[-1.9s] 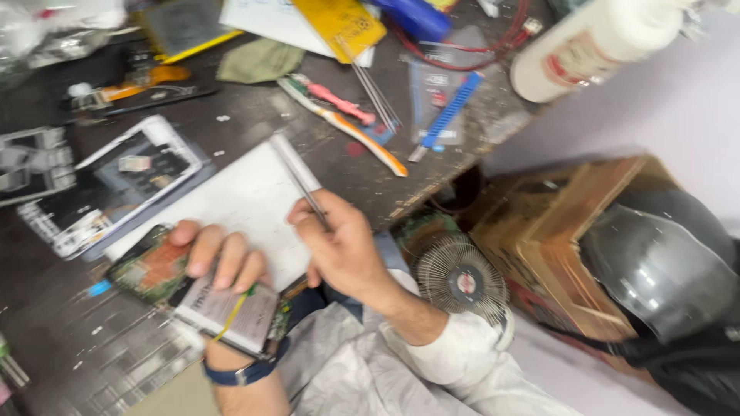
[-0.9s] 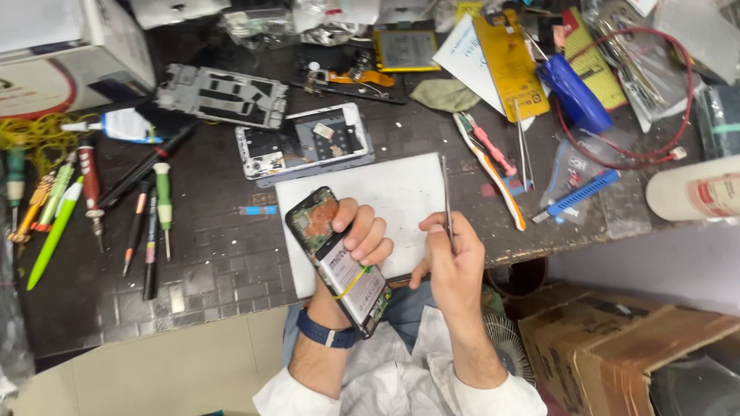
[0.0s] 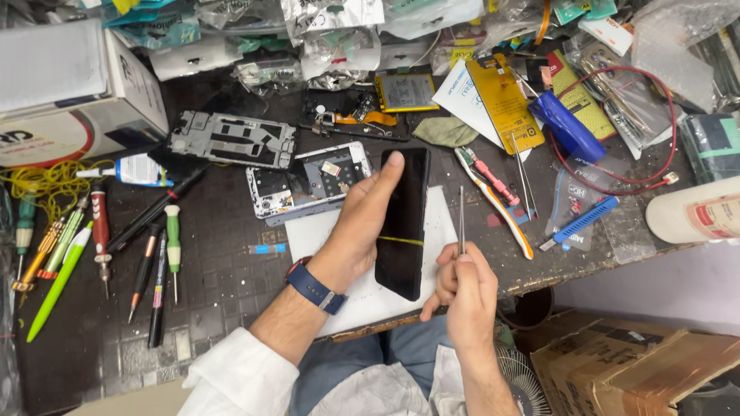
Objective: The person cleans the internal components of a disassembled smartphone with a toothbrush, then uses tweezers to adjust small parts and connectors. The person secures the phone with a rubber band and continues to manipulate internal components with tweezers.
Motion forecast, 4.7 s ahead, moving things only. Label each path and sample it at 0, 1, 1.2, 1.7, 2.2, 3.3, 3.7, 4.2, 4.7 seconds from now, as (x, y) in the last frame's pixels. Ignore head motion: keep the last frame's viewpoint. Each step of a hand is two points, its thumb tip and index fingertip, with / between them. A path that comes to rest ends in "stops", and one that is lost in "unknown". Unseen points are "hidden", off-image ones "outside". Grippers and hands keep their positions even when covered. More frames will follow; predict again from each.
long silver tweezers: (461, 229) (483, 240) (483, 244) stops
left hand: (395, 158)/(417, 181) (392, 167)/(406, 198) (396, 173)/(406, 200) (397, 173)/(407, 195) (395, 177)/(407, 190) stops
right hand: (463, 256)/(439, 263) (442, 234)/(454, 228) (440, 232)/(453, 229) (435, 235)/(452, 232) stops

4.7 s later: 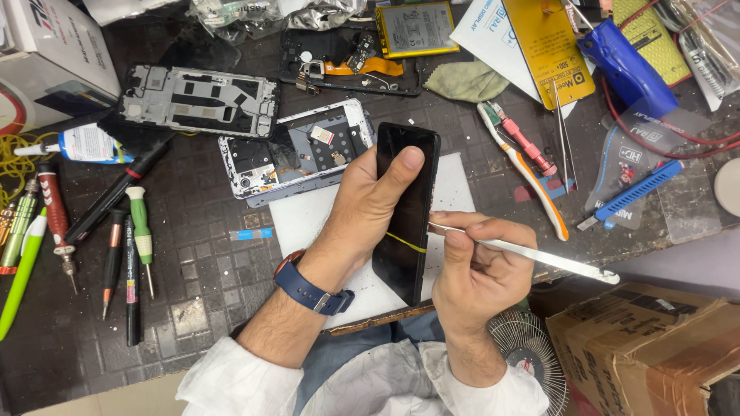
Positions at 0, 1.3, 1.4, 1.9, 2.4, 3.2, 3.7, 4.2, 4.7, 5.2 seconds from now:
left hand: (412, 151)/(426, 163) (418, 155)/(426, 159) (419, 155)/(425, 160) (420, 157)/(425, 162) (418, 157)/(424, 162) (419, 157)/(422, 149) (418, 158)/(419, 151) (417, 158)/(418, 151) stops

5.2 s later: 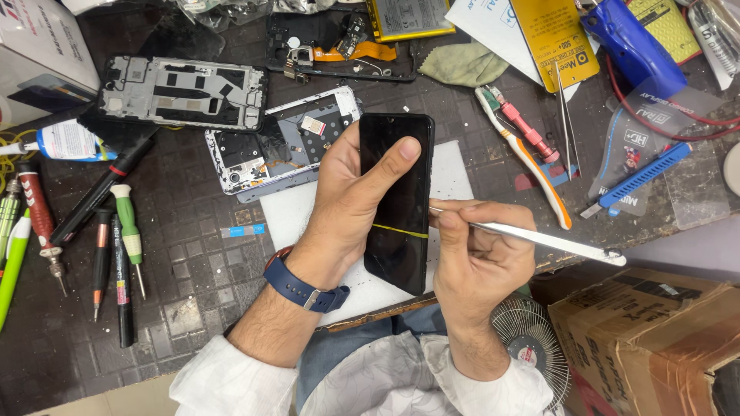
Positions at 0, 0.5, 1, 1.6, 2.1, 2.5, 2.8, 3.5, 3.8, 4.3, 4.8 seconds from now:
long silver tweezers: (528, 235) (528, 232) (530, 230) (527, 229) (529, 231) (530, 231) (530, 231) (529, 229) (535, 223) (511, 185) (505, 184)
left hand: (411, 144)/(408, 131) (413, 140)/(407, 123) (413, 139)/(407, 122) (413, 140)/(405, 123) (414, 142)/(407, 122) (413, 142)/(407, 123) (415, 140)/(406, 122) (413, 139)/(404, 121) (412, 139)/(406, 122) (416, 143)/(401, 125) (410, 140)/(373, 147)
right hand: (452, 209)/(473, 210) (449, 209)/(471, 207) (448, 208)/(471, 205) (449, 208)/(470, 206) (449, 210)/(471, 208) (450, 209)/(472, 206) (451, 207)/(473, 205) (451, 206)/(470, 204) (465, 207)/(481, 203) (470, 199)/(455, 200) (466, 192)/(457, 188)

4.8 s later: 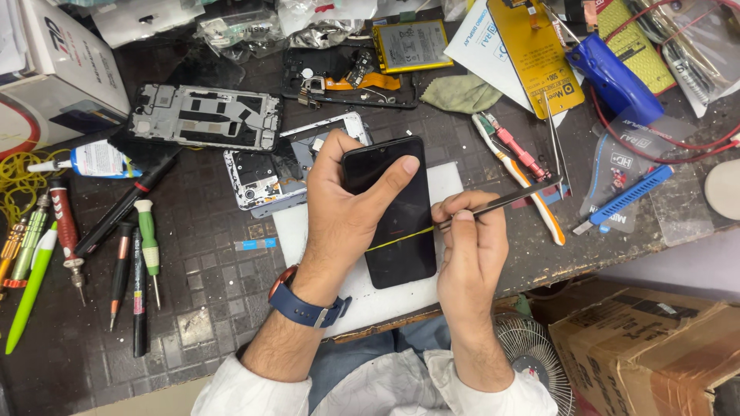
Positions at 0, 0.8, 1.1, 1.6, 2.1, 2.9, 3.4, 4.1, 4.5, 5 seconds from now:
opened black smartphone with yellow rubber band: (391, 213) (390, 211) (390, 211) (388, 214) (372, 218) (403, 204) (389, 202) (405, 223) (405, 224) (411, 235)
long silver tweezers: (498, 202) (493, 200) (494, 199) (494, 198) (461, 244) (407, 322) (417, 326) (549, 271) (509, 242) (521, 244)
left hand: (409, 161)/(376, 168) (398, 160)/(376, 167) (398, 163)/(376, 169) (388, 162)/(372, 169) (328, 171)/(336, 175) (387, 183)/(419, 133) (379, 159)/(405, 145) (409, 180)/(436, 170) (412, 190)/(438, 179) (430, 223)/(441, 205)
right hand: (462, 211)/(453, 206) (457, 209)/(450, 204) (457, 210)/(449, 205) (456, 214)/(448, 211) (396, 254)/(436, 261) (396, 258)/(425, 291) (395, 262)/(430, 295) (541, 245)/(520, 230) (482, 227)/(486, 210) (487, 226)/(499, 222)

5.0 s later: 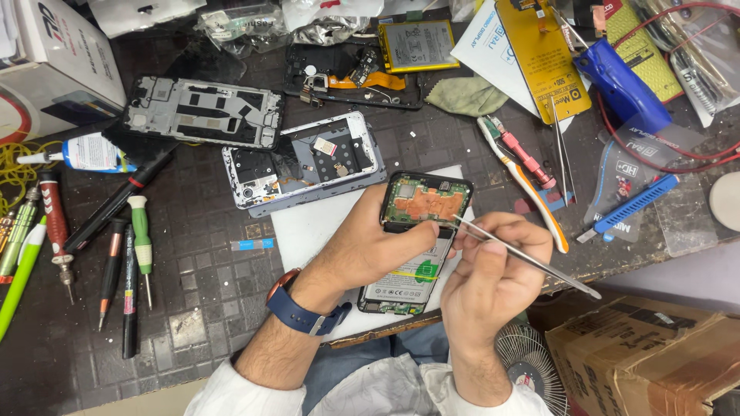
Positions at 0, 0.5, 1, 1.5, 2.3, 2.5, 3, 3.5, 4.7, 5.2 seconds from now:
left hand: (434, 232)/(445, 214) (435, 232)/(447, 211) (432, 231)/(447, 214) (433, 233)/(448, 216) (431, 234)/(445, 215) (429, 237)/(445, 215) (417, 240)/(446, 208) (418, 239)/(445, 209) (423, 231)/(441, 211) (424, 232)/(443, 209)
right hand: (492, 238)/(504, 233) (483, 236)/(502, 235) (483, 236)/(502, 235) (481, 236)/(500, 238) (472, 234)/(491, 240) (477, 235)/(495, 238) (479, 233)/(496, 239) (479, 233)/(494, 239) (486, 234)/(502, 240) (489, 233)/(503, 239)

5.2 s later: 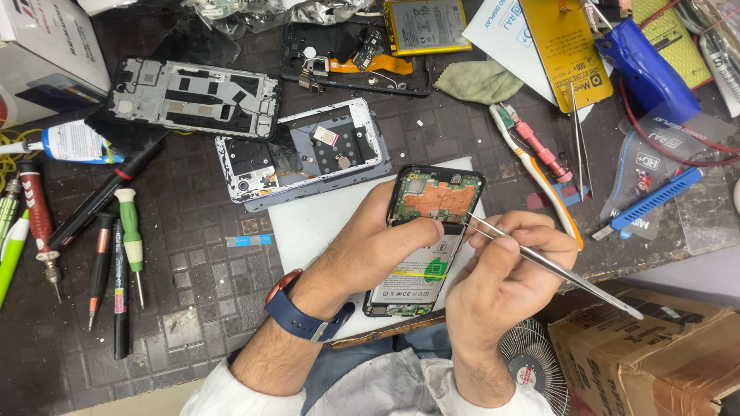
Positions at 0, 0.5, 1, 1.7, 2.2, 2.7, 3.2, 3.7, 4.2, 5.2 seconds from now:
long silver tweezers: (555, 267) (555, 268) (558, 268) (560, 268) (562, 266) (554, 270) (557, 276) (558, 274) (551, 280) (540, 261)
left hand: (434, 232)/(454, 206) (452, 219)/(460, 208) (451, 218)/(459, 207) (452, 219)/(458, 211) (451, 219)/(458, 211) (450, 218)/(458, 210) (450, 217)/(457, 213) (451, 218)/(458, 212) (450, 218)/(455, 212) (439, 205)/(450, 195)

